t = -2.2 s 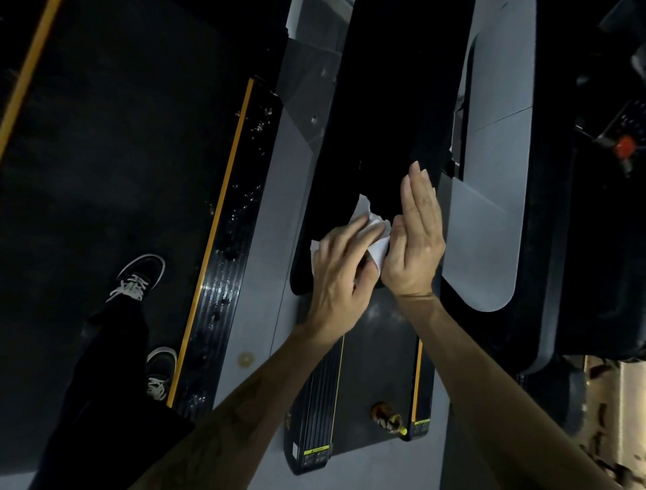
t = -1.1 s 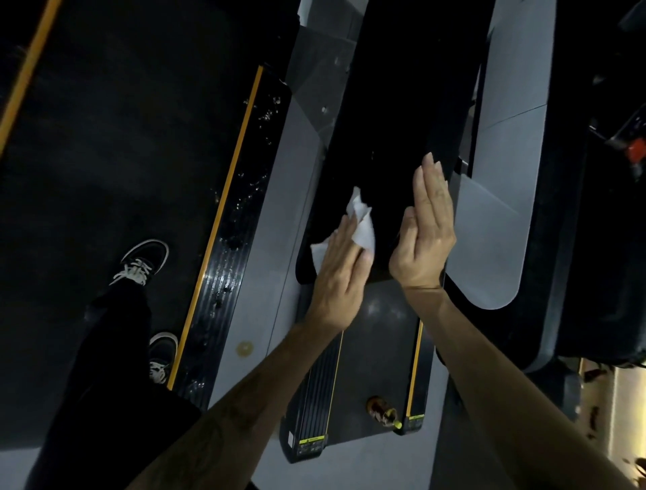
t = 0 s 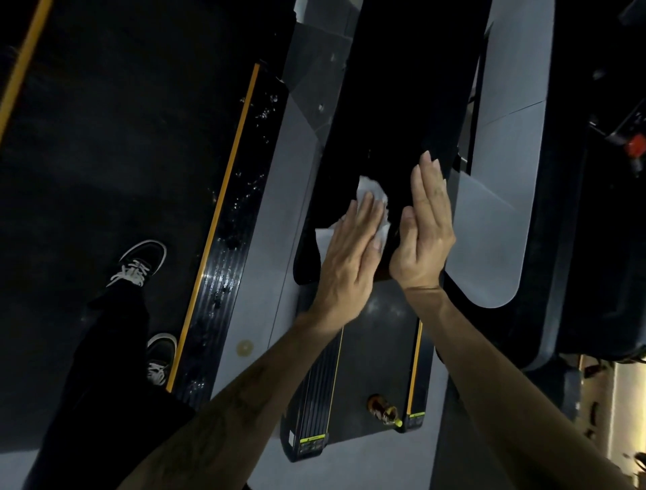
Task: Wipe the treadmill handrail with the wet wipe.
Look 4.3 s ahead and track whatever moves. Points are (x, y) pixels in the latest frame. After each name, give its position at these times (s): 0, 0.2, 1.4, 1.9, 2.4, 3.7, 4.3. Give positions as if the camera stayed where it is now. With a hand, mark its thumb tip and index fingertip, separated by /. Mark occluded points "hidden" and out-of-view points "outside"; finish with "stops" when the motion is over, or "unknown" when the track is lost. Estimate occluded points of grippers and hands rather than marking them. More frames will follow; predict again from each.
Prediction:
white wet wipe: (357, 222) (357, 241) (354, 226) (357, 231) (364, 220) (352, 243) (340, 227)
left hand: (374, 235)/(371, 205) (379, 259)/(377, 224) (373, 237)/(369, 204) (376, 247)/(370, 213) (387, 234)/(383, 200) (373, 254)/(364, 223) (360, 236)/(350, 208)
right hand: (414, 204)/(417, 172) (414, 204)/(417, 173) (408, 173)/(433, 140) (422, 182)/(433, 144) (420, 180)/(430, 144) (415, 194)/(422, 147) (414, 195)/(421, 148)

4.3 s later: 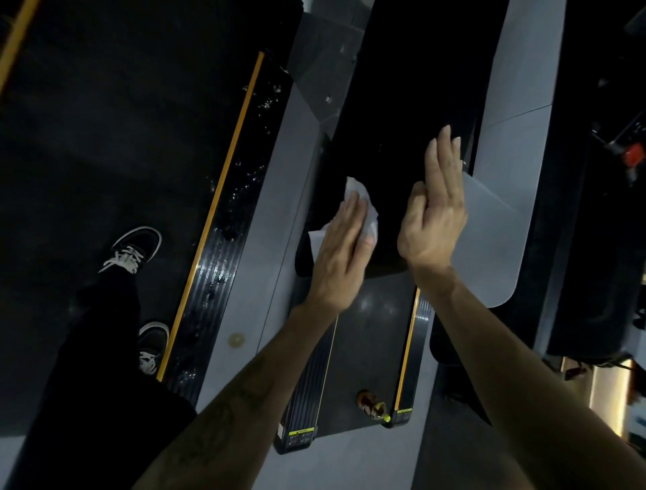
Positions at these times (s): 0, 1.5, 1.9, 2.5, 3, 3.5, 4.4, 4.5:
white wet wipe: (347, 220) (335, 228) (333, 227) (314, 249) (306, 246) (305, 248) (303, 247) (306, 254)
left hand: (368, 230)/(358, 201) (360, 237)/(336, 208) (360, 239)/(337, 207) (344, 243)/(316, 223) (332, 245)/(312, 223) (329, 251)/(311, 225) (325, 247)/(307, 225) (334, 263)/(314, 234)
right hand: (425, 191)/(435, 143) (425, 192)/(434, 143) (425, 192)/(432, 145) (425, 190)/(433, 145) (421, 195)/(428, 146) (419, 196)/(422, 148) stops

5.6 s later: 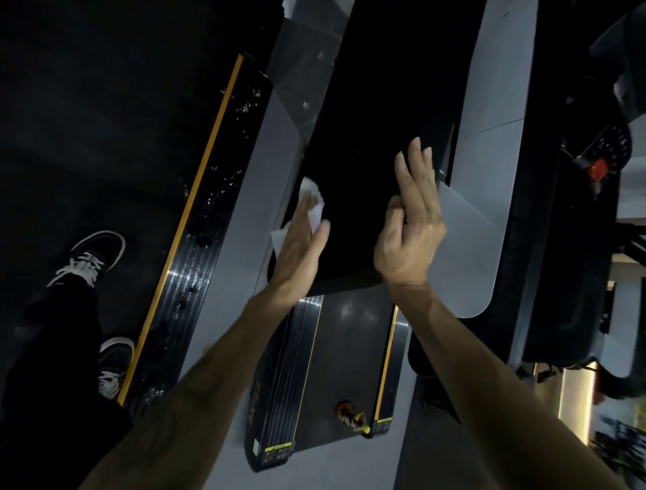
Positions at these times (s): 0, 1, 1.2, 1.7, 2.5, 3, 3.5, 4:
white wet wipe: (302, 214) (298, 190) (307, 200) (309, 202) (314, 176) (317, 171) (340, 156) (360, 143)
left hand: (326, 221)/(312, 195) (314, 184)/(316, 173) (324, 197)/(329, 184) (331, 203)/(329, 190) (350, 163)/(335, 152) (348, 160)/(339, 150) (366, 160)/(356, 129) (389, 152)/(375, 116)
right hand: (402, 206)/(401, 158) (401, 207)/(403, 158) (402, 206)/(403, 158) (403, 208)/(404, 160) (405, 205)/(405, 158) (406, 205)/(407, 158) (408, 204)/(414, 158) (413, 207)/(418, 162)

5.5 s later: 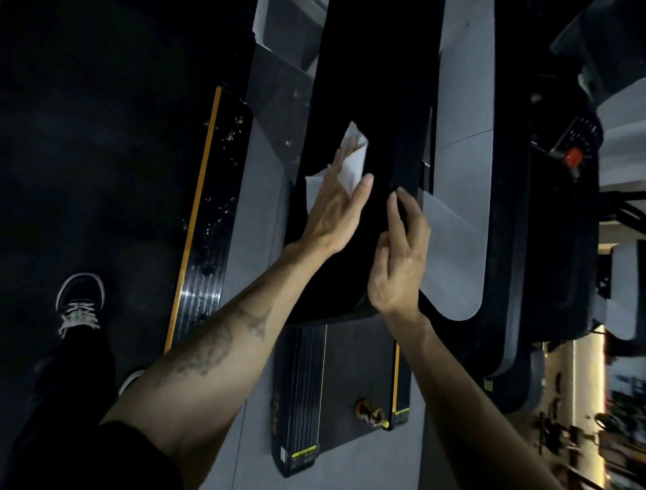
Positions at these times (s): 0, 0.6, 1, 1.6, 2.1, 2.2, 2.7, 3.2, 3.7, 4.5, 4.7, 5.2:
white wet wipe: (341, 170) (345, 168) (348, 165) (335, 162) (339, 173) (337, 176) (328, 190) (321, 190) (318, 195) (306, 175) (304, 198) (299, 198)
left hand: (372, 172)/(357, 142) (372, 169)/(361, 145) (373, 167)/(362, 146) (365, 158)/(347, 137) (355, 175)/(364, 147) (346, 179)/(354, 150) (354, 203)/(337, 173) (351, 200)/(331, 169) (349, 204)/(328, 173) (332, 178)/(314, 153) (341, 202)/(312, 181) (327, 194)/(307, 183)
right hand: (389, 233)/(396, 195) (397, 169)/(405, 140) (396, 168)/(404, 140) (394, 166)/(403, 139) (389, 172)/(403, 137) (389, 171)/(403, 136) (388, 173)/(403, 137) (388, 170)/(402, 137) (385, 174)/(402, 136) (382, 170)/(401, 136) stops

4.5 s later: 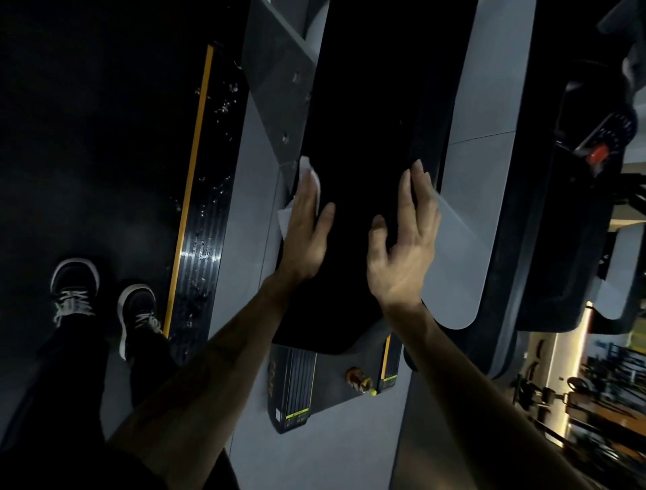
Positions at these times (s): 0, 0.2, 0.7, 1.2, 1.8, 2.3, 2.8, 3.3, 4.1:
white wet wipe: (301, 198) (298, 225) (293, 223) (286, 222) (314, 195) (310, 197) (317, 191) (328, 196) (375, 109)
left hand: (329, 205)/(311, 171) (337, 235)/(308, 202) (323, 225)/(302, 201) (312, 226)/(294, 201) (345, 207)/(329, 169) (341, 207)/(324, 172) (359, 197)/(330, 163) (357, 220)/(351, 179) (404, 125)/(401, 84)
right hand: (384, 214)/(409, 173) (383, 213)/(409, 174) (383, 213)/(409, 174) (382, 212)/(408, 174) (384, 213)/(408, 175) (384, 214)/(409, 175) (385, 213)/(408, 173) (401, 216)/(410, 178) (408, 223)/(409, 185)

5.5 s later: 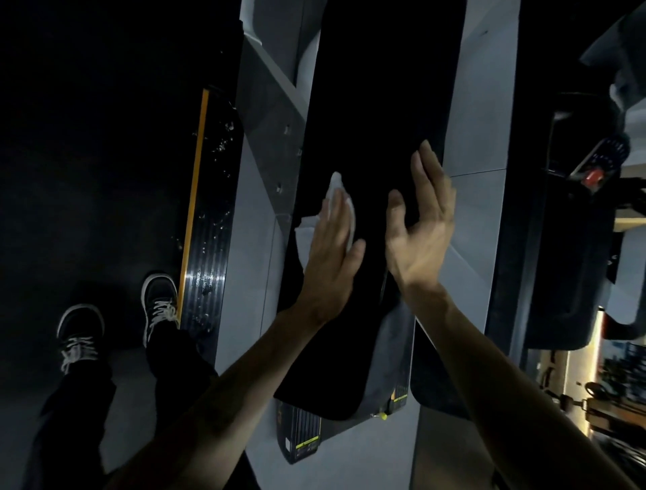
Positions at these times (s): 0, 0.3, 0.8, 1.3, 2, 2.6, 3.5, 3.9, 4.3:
white wet wipe: (327, 221) (324, 178) (325, 173) (324, 187) (296, 192) (296, 190) (310, 171) (312, 203) (299, 191)
left hand: (360, 239)/(344, 200) (353, 184)/(335, 152) (356, 185)/(336, 148) (358, 203)/(336, 162) (324, 181)/(303, 166) (321, 180)/(313, 176) (338, 168)/(318, 147) (342, 210)/(321, 178) (329, 181)/(306, 167)

